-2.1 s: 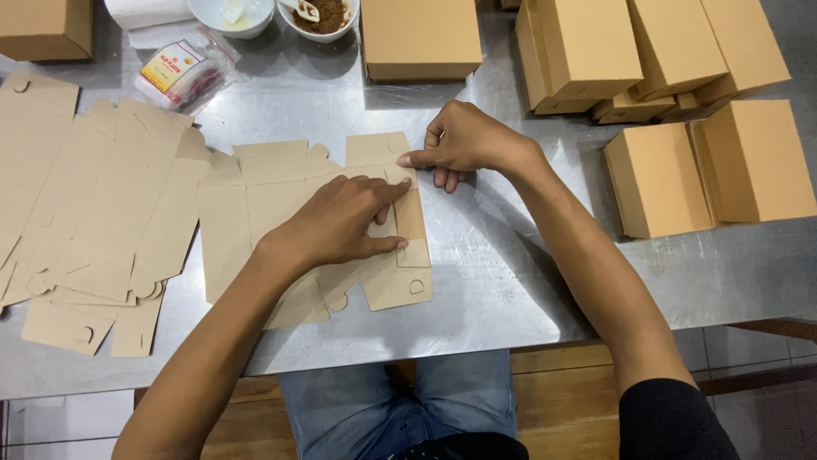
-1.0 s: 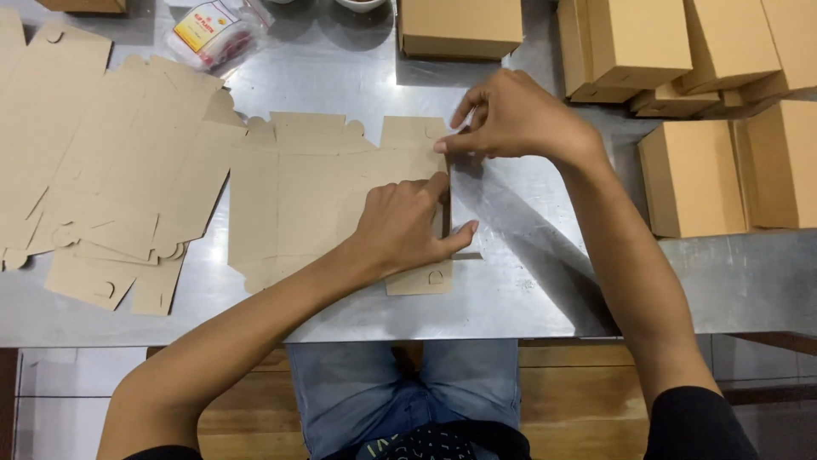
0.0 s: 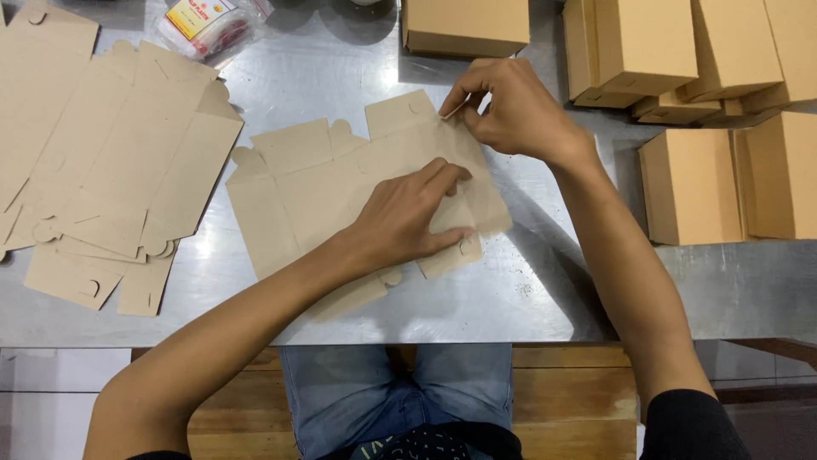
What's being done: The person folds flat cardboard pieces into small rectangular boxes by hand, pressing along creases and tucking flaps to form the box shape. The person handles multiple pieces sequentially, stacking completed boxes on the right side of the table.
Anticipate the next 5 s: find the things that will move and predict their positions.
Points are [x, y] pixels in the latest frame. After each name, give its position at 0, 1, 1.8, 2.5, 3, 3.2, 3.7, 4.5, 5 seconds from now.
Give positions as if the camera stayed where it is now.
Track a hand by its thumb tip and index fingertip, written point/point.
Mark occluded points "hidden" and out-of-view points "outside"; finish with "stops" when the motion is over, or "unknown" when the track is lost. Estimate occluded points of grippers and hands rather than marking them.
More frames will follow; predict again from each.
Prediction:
flat brown die-cut cardboard box blank: [363, 207] [368, 204] [388, 230] stops
left hand: [468, 233]/[464, 183] [434, 201]/[437, 200] [441, 195]/[444, 169] [448, 191]/[441, 174] stops
right hand: [467, 108]/[443, 117] [496, 211]/[507, 206] [469, 189]/[466, 117] [440, 237]/[468, 108] [449, 220]/[480, 102] [454, 207]/[485, 98] [468, 180]/[488, 96] [437, 235]/[473, 104] [457, 204]/[475, 121]

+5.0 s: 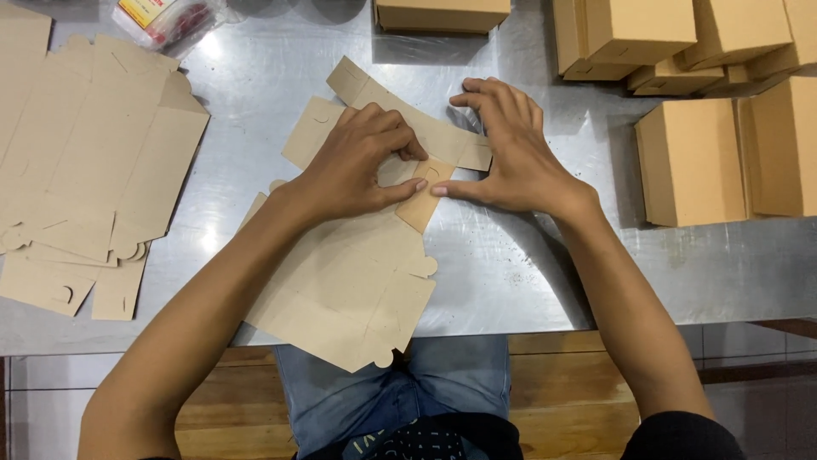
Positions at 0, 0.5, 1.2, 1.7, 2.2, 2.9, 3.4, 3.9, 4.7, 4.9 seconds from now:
flat brown die-cut cardboard box blank: [363, 224] [362, 224] [361, 224] [351, 222] [360, 214] [363, 213] [367, 216] [343, 213] [357, 219] [370, 203]
left hand: [423, 183]/[418, 165] [425, 184]/[418, 164] [416, 185]/[418, 159] [329, 141]/[296, 102] [349, 157]/[323, 109] [364, 162]/[342, 89] [352, 156]/[339, 86] [391, 156]/[409, 153] [434, 213]/[447, 210] [434, 210]/[449, 209]
right hand: [435, 194]/[450, 105] [444, 173]/[447, 116] [409, 238]/[433, 106] [448, 161]/[430, 113] [469, 146]/[469, 141] [461, 140]/[460, 129] [461, 137]/[457, 131] [489, 208]/[480, 209] [478, 219]/[478, 222] [485, 231]/[485, 232]

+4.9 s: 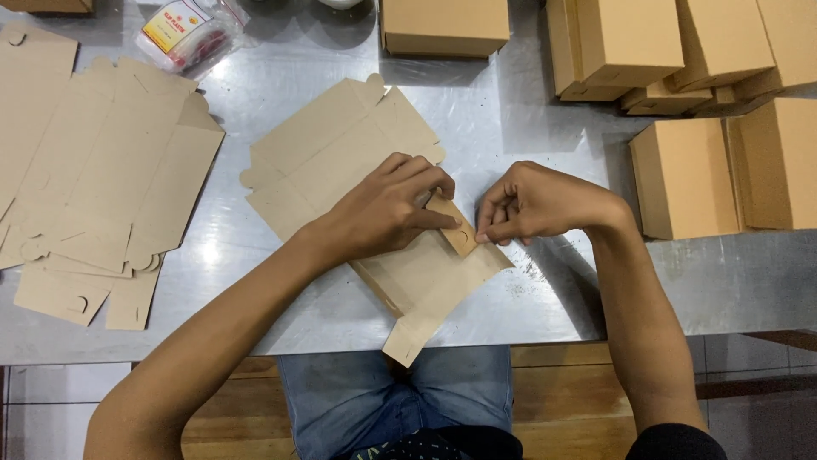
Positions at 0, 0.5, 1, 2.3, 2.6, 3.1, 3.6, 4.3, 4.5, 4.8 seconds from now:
left hand: [439, 223]/[454, 223] [436, 227]/[452, 185] [442, 234]/[442, 139] [441, 233]/[443, 140] [441, 234]/[443, 142] [442, 234]/[442, 140] [442, 235]/[442, 135] stops
right hand: [488, 244]/[488, 244] [485, 233]/[484, 225] [466, 216]/[468, 205] [483, 235]/[487, 225] [489, 240]/[487, 226] [475, 230]/[476, 215] [444, 192]/[462, 194] [479, 228]/[479, 214] [482, 234]/[480, 215] [477, 243]/[473, 219]

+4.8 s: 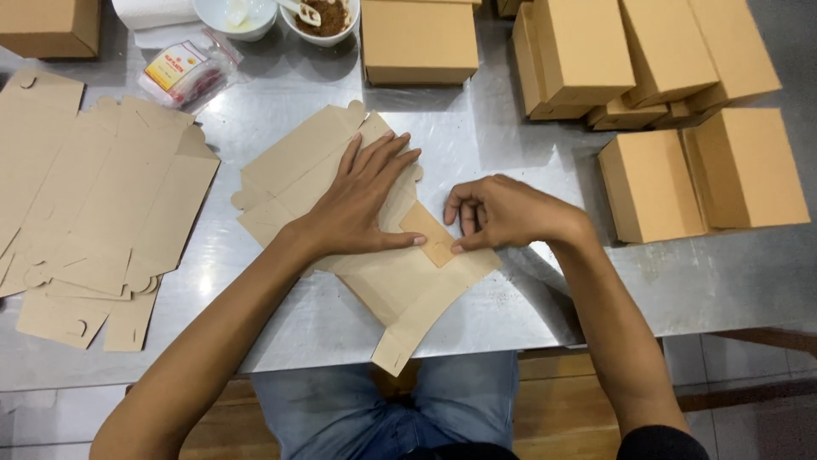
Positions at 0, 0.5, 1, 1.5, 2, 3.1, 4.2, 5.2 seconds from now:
flat brown die-cut cardboard box blank: [366, 234] [367, 235] [375, 238] [398, 257] [405, 235] [374, 257] [376, 243] [379, 241]
left hand: [424, 246]/[421, 153] [424, 245]/[421, 152] [347, 294]/[364, 200] [379, 319]/[378, 308] [308, 258]/[280, 249] [313, 225]/[296, 179] [410, 197]/[414, 146] [414, 194]/[411, 173]
right hand: [458, 254]/[454, 232] [443, 249]/[433, 225] [448, 237]/[414, 215] [461, 229]/[441, 220] [513, 260]/[490, 239] [443, 202]/[443, 195] [420, 218]/[424, 123] [433, 159]/[435, 113]

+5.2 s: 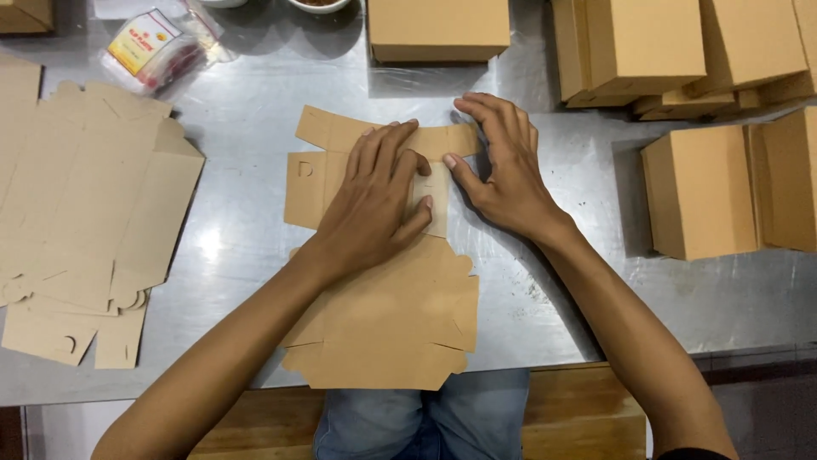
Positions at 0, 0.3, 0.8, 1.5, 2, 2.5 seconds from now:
left hand: [426, 201]/[423, 176] [425, 199]/[420, 177] [425, 198]/[420, 176] [430, 217]/[417, 177] [421, 205]/[420, 182] [426, 206]/[421, 176]
right hand: [448, 158]/[453, 103] [439, 203]/[460, 101] [437, 234]/[438, 122] [432, 221]/[408, 150] [436, 206]/[415, 150] [435, 174]/[423, 150]

